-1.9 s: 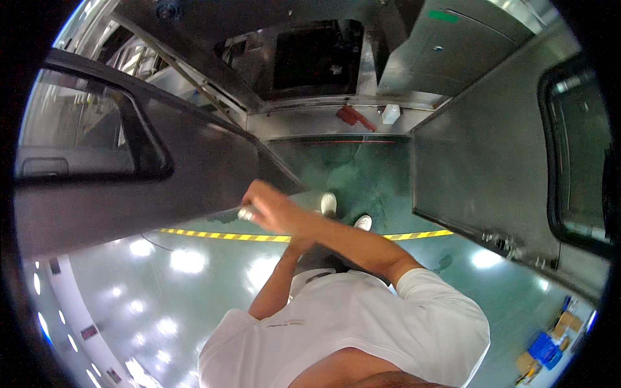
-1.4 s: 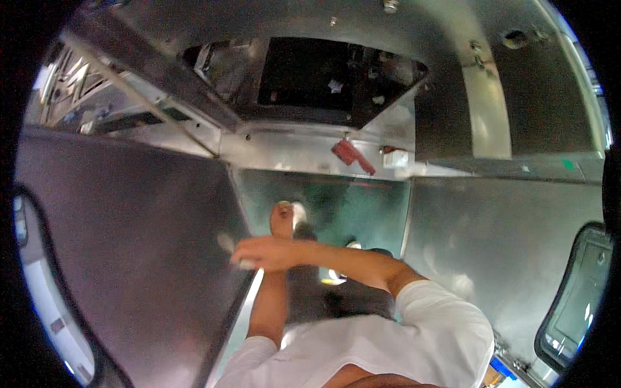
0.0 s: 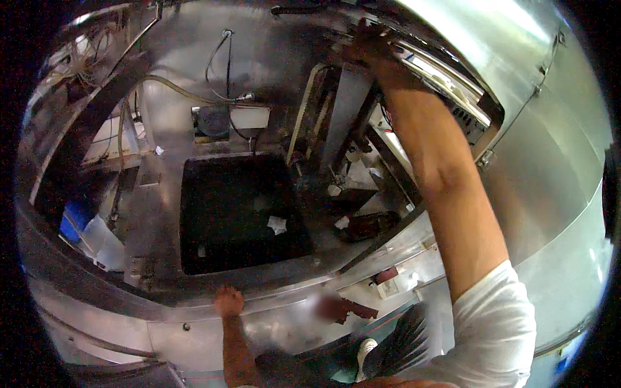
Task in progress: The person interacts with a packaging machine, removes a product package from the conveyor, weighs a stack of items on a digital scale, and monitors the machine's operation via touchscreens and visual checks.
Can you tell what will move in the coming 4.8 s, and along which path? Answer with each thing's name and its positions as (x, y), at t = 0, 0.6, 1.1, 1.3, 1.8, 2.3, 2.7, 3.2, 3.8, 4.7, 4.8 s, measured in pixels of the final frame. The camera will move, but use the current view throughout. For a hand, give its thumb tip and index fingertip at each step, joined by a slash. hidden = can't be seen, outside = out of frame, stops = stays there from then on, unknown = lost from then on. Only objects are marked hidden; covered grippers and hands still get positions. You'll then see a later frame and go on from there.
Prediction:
bunch of crumpled white wipes: hidden (363, 24) (259, 240) (259, 321) (279, 323) stops
right hand: (341, 36)/(354, 22) (360, 29)/(370, 22) (284, 251)/(275, 236) (277, 329)/(262, 319) (350, 49)/(350, 41) (378, 23)/(380, 21) (380, 31)/(381, 28) (308, 218)/(295, 202) (328, 112)/(325, 98) (401, 17)/(401, 9) (394, 13)/(393, 5)

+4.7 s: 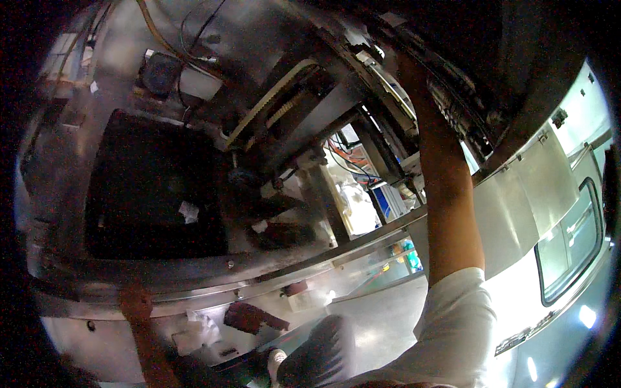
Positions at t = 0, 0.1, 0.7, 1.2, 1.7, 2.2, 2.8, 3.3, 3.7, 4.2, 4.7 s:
bunch of crumpled white wipes: (195, 332) (195, 332) (195, 332) (195, 332) (195, 332) (172, 334) (184, 335) (176, 344) (203, 316) (245, 333) outside
left hand: (140, 293)/(133, 284) (136, 299)/(129, 292) (140, 304)/(130, 294) (132, 301)/(123, 293) (128, 288)/(122, 285) (133, 290)/(127, 287) (131, 293)/(128, 293) (127, 296)/(123, 293) (134, 289)/(127, 284) (155, 358)/(140, 348) unknown
right hand: (408, 60)/(411, 54) (404, 54)/(407, 47) (431, 59)/(431, 50) (430, 62)/(430, 51) (207, 236)/(190, 220) (187, 328)/(181, 315) (180, 336)/(183, 312) (166, 347)/(164, 319) (207, 327)/(205, 308) (248, 322)/(233, 317) (356, 385)/outside

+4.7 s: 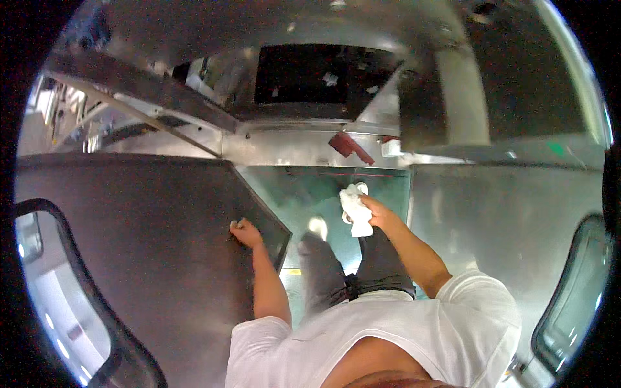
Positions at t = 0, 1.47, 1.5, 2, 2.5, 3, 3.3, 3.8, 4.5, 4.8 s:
bunch of crumpled white wipes: (356, 210) (503, 321) (504, 318) (529, 278) (538, 284) (536, 305) (551, 294) (565, 270) (580, 214) (582, 193)
left hand: (242, 221)/(233, 221) (434, 297)/(430, 292) (441, 297)/(436, 292) (477, 281)/(475, 282) (523, 261)/(519, 260) (541, 303)/(538, 301) (559, 288)/(559, 286) (577, 240)/(578, 236) (575, 232)/(577, 228) (575, 233)/(577, 229)
right hand: (357, 199)/(348, 198) (510, 317)/(508, 314) (511, 315)/(509, 312) (535, 269)/(531, 270) (543, 276)/(541, 275) (540, 305)/(538, 301) (554, 293)/(554, 289) (569, 267)/(568, 264) (581, 208)/(579, 208) (583, 185)/(582, 185)

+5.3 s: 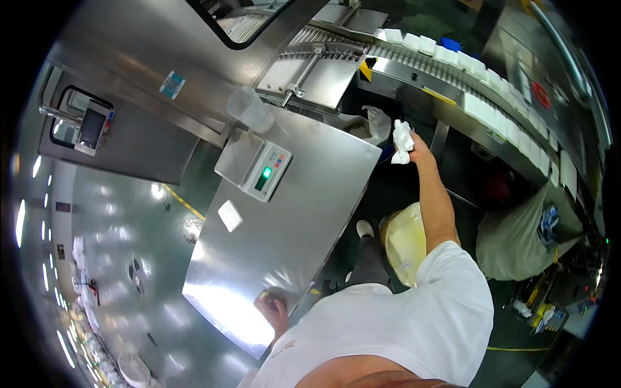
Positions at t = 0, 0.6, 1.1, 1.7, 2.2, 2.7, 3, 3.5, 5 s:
bunch of crumpled white wipes: (402, 142) (357, 139) hidden hidden hidden hidden hidden hidden hidden
left hand: (277, 303)/(268, 296) (270, 298)/(260, 297) (279, 307)/(270, 301) (301, 382)/(300, 379) (265, 387)/(266, 383) (201, 343)/(202, 340) (171, 303)/(173, 302) (158, 235)/(160, 234) (166, 150)/(169, 150)
right hand: (403, 127)/(396, 128) (360, 126)/(362, 133) (401, 144)/(399, 143) (315, 333)/(314, 330) (244, 363)/(246, 363) (173, 333)/(175, 332) (161, 285)/(163, 284) (179, 211)/(181, 211) (195, 56)/(197, 50)

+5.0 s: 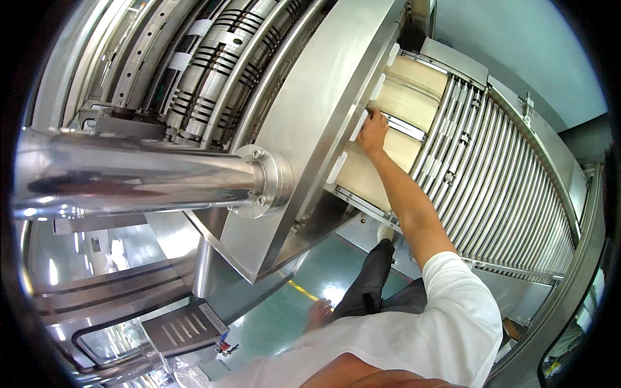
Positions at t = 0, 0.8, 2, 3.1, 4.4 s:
folded white wipe stack: (337, 168) (337, 168) (368, 263) (381, 280) (295, 358)
folded white wipe stack: hidden hidden hidden (440, 117) (275, 364)
left hand: (323, 301)/(326, 297) (333, 288)/(335, 285) (361, 261)/(353, 250) (366, 303)/(366, 285) (286, 370)/(280, 364)
right hand: (361, 128)/(364, 115) (359, 109)/(372, 101) (401, 129)/(399, 119) (438, 104)/(440, 105) (273, 365)/(271, 356)

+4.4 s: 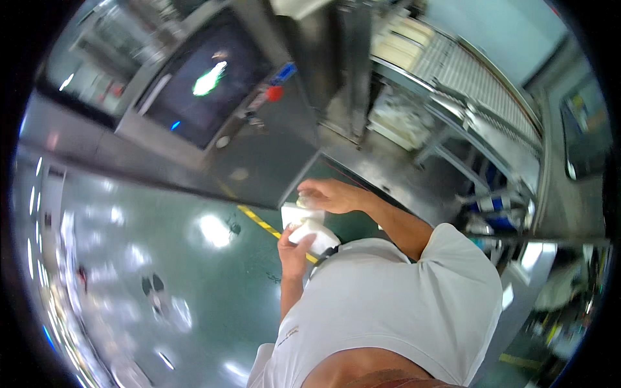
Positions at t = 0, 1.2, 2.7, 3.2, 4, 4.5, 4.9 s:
folded white wipe stack: (315, 238) (382, 241) (439, 304) (472, 289) (480, 250) (471, 269) (464, 262)
folded white wipe stack: (302, 215) (465, 193) (498, 339) (494, 333) stops
left hand: (315, 236)/(306, 221) (454, 222)/(461, 204) (482, 326)/(487, 321) (519, 323)/(518, 315) (495, 283)/(497, 270) (502, 285)/(504, 280) (508, 306)/(513, 297)
right hand: (308, 199)/(304, 187) (479, 200)/(488, 198) (503, 350)/(510, 341) (523, 327)/(533, 314) (512, 268)/(518, 249) (510, 302)/(517, 285) (518, 297)/(525, 283)

